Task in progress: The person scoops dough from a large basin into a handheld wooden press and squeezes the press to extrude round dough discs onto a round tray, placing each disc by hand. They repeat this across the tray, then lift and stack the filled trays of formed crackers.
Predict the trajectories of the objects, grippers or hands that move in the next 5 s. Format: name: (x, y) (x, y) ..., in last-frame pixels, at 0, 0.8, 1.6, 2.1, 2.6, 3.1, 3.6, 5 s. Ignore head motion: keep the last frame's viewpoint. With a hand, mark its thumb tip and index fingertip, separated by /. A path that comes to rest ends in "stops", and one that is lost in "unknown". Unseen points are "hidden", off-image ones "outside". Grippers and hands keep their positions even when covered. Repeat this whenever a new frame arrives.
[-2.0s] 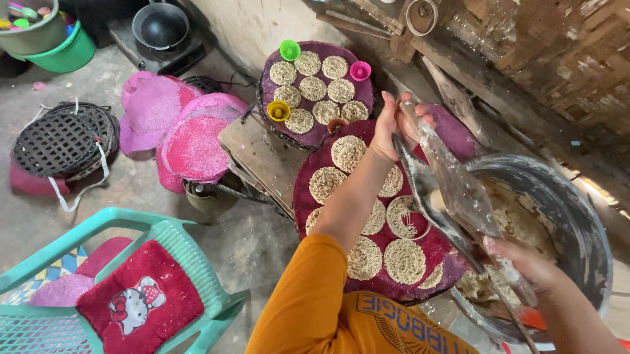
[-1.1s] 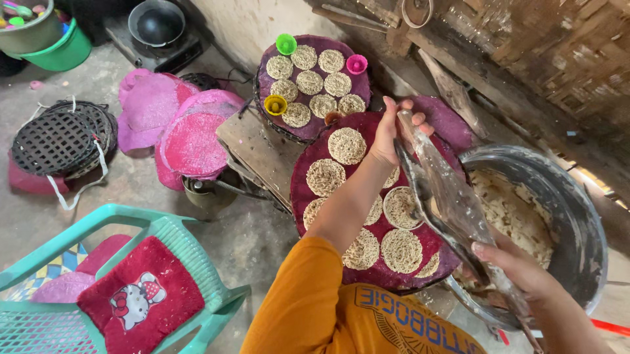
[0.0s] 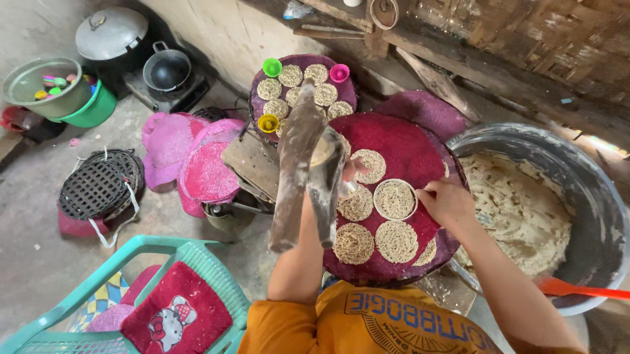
wooden press plunger with handles: (297, 148) (290, 178) (291, 187) (265, 171) (300, 130) (352, 140) (355, 143) (372, 187)
wooden press base with metal barrel: (327, 162) (320, 182) (323, 192) (313, 197) (324, 155) (376, 167) (369, 170) (389, 231)
white ring mold: (395, 200) (424, 163) (425, 232) stops
round tray with red mat and dough discs: (386, 197) (386, 197) (385, 196) (398, 192) (388, 199) stops
left hand: (337, 129)/(323, 103) (326, 189)/(319, 167) (321, 200)/(317, 187) (336, 181)/(341, 181) (336, 143)/(353, 166) (401, 169)/(416, 186) (386, 165)/(400, 184) (375, 232)/(407, 208)
right hand: (416, 192)/(425, 191) (440, 160)/(448, 159) (455, 170)/(453, 175) (453, 245)/(444, 249) (442, 278)/(436, 276) (438, 229)/(437, 223) (452, 251)/(454, 245) (491, 300)/(481, 281)

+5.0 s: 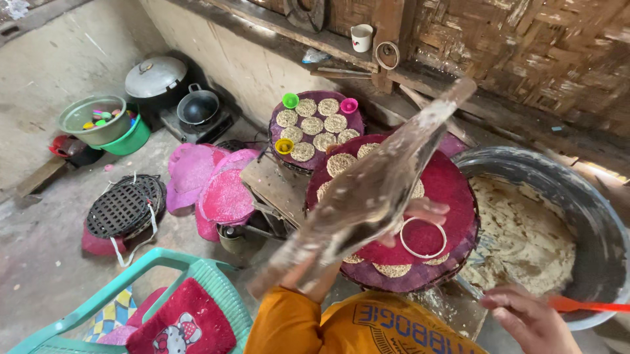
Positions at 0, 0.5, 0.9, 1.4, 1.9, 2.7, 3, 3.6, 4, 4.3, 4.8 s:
wooden press plunger with handles: (369, 182) (486, 197) (489, 212) (487, 223) (444, 216) (452, 231) (462, 237) (385, 212) (305, 229) stops
wooden press base with metal barrel: (384, 221) (440, 209) (448, 229) (457, 235) (426, 229) (431, 238) (438, 240) (361, 214) (331, 241) (330, 239) (330, 234)
white ring mold: (423, 237) (423, 237) (423, 237) (423, 237) (423, 237) (423, 237) (423, 237) (423, 237) (424, 244) (439, 224) (445, 213)
left hand: (372, 221)/(400, 201) (423, 229)/(434, 181) (389, 105)/(445, 100) (386, 135)/(430, 125) (369, 129)/(404, 120) (384, 146)/(411, 144) (390, 150)/(421, 149) (400, 227)/(398, 198) (328, 229)/(326, 201) (326, 229)/(326, 204) (324, 231)/(328, 209)
right hand: (494, 311)/(484, 294) (505, 275)/(458, 251) (553, 257)/(480, 278) (529, 249)/(508, 275) (481, 239)/(479, 271) (484, 259)/(486, 282) (500, 265)/(500, 292) (457, 237)/(461, 237) (447, 243)/(455, 244) (465, 225)/(470, 226) (467, 211)/(472, 211)

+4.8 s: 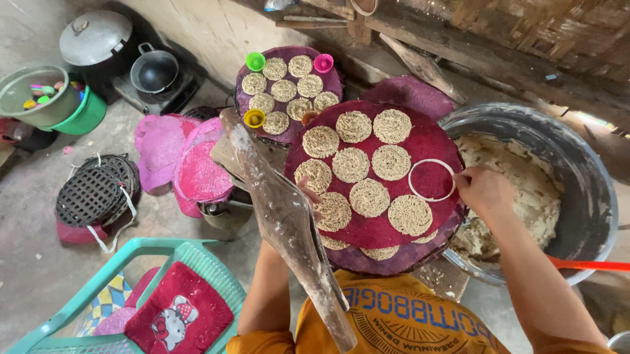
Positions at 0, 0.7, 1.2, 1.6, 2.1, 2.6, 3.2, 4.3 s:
wooden press plunger with handles: (283, 216) (473, 194) (552, 192) (431, 186) (423, 207) (423, 211) (430, 216) (498, 254)
wooden press base with metal barrel: (312, 221) (484, 143) (394, 199) (287, 198) (284, 205) (287, 211) (296, 213) (478, 208)
wooden-handled dough knife: hidden (523, 288) (523, 288) (557, 272) (580, 262) (538, 260) hidden outside
left hand: (306, 219)/(308, 193) (457, 196)/(456, 179) (412, 221)/(427, 180) (334, 205)/(326, 187) (329, 216)/(319, 205) (332, 224)/(323, 212) (345, 225)/(332, 214) (467, 234)/(474, 186)
right hand: (454, 175)/(459, 174) (466, 197)/(481, 165) (556, 211)/(570, 189) (486, 234)/(506, 227) (587, 269)/(580, 270) (534, 260)/(536, 261) (503, 262)/(497, 253) outside

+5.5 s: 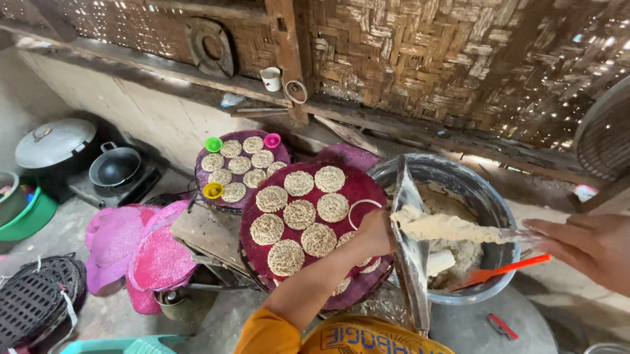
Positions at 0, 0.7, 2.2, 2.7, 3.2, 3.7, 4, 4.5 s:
wooden press plunger with handles: (435, 264) (427, 266) (445, 269) (454, 249) (452, 261) (444, 253) (446, 249) (402, 247)
wooden press base with metal barrel: (409, 231) (400, 220) (425, 242) (422, 221) (418, 222) (414, 216) (424, 214) (341, 185)
wooden-handled dough knife: (497, 235) (507, 219) (472, 238) (481, 224) (465, 230) (459, 232) (482, 225) (499, 252)
scoop of dough: (438, 226) (402, 212) (428, 235) (424, 211) (419, 205) (415, 203) (427, 207) (341, 183)
left hand: (402, 235)/(401, 218) (399, 235)/(392, 212) (418, 249)/(422, 234) (414, 226)/(412, 209) (415, 221)/(409, 207) (411, 218)/(407, 203) (415, 220)/(410, 208) (366, 197)/(366, 185)
right hand: (535, 246)/(527, 218) (535, 240)/(513, 212) (481, 252)/(484, 239) (488, 250)/(492, 237) (479, 244)/(492, 242) (471, 247)/(480, 240) (493, 248)/(498, 234) (497, 252)/(511, 250)

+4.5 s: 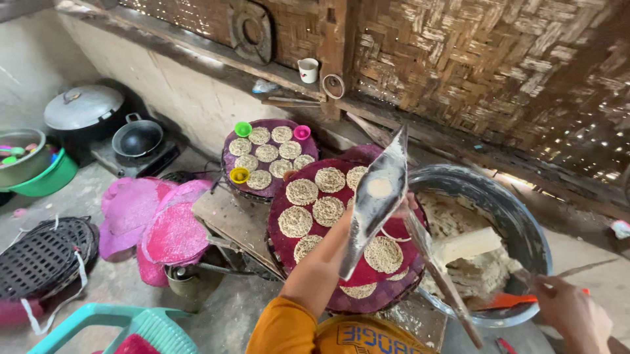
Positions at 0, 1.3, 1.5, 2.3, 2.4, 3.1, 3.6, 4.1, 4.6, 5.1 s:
wooden press plunger with handles: (438, 261) (423, 232) (411, 229) (192, 290) (195, 291) (268, 269) (451, 239) (470, 239) (427, 250) (404, 242)
wooden press base with metal barrel: (380, 189) (382, 238) (375, 237) (236, 281) (241, 285) (318, 265) (380, 249) (429, 291) (396, 275) (379, 255)
wooden-handled dough knife: (532, 278) hidden hidden (462, 288) stops
left hand: (405, 204)/(406, 192) (384, 245)/(380, 227) (380, 247)/(378, 229) (230, 282)/(249, 264) (236, 283)/(254, 264) (279, 255)/(268, 223) (354, 252)/(367, 196) (374, 222)/(382, 142) (334, 192)/(357, 178) (313, 176)/(330, 173)
right hand: (531, 279)/(546, 278) (418, 278)/(438, 224) (405, 275)/(422, 218) (417, 215)/(416, 224) (421, 225)/(419, 234) (412, 329)/(404, 332) (476, 310)/(416, 290) (493, 302)/(444, 312) (473, 290)/(438, 304) (451, 289)/(441, 291)

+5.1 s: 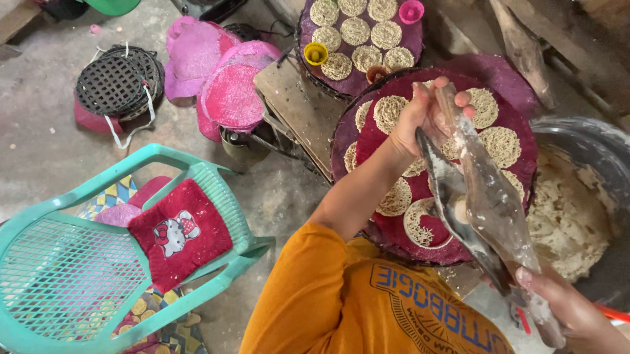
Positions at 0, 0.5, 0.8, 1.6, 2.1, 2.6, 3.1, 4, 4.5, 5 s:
wooden press plunger with handles: (494, 206) (492, 238) (485, 223) (396, 164) (328, 167) (337, 173) (340, 172) (336, 173) stops
wooden press base with metal barrel: (455, 208) (455, 240) (449, 223) (396, 197) (360, 180) (368, 190) (372, 188) (369, 189) stops
white ring mold: (429, 223) (429, 223) (429, 223) (429, 223) (429, 223) (429, 223) (429, 223) (432, 222) (444, 204) (484, 217)
left hand: (417, 87)/(442, 90) (418, 112)/(440, 122) (416, 96)/(438, 108) (401, 198)/(411, 152) (349, 162)/(360, 135) (351, 155)/(361, 132) (353, 156)/(364, 134) (350, 152)/(363, 132) (351, 155)/(365, 137) (350, 162)/(368, 143)
right hand: (521, 271)/(500, 262) (516, 303)/(508, 277) (504, 284)/(494, 252) (442, 245)/(452, 197) (406, 251)/(416, 202) (407, 261)/(413, 210) (438, 227)/(449, 196) (456, 218)/(463, 216) (472, 203)/(481, 204) (513, 221)/(521, 226)

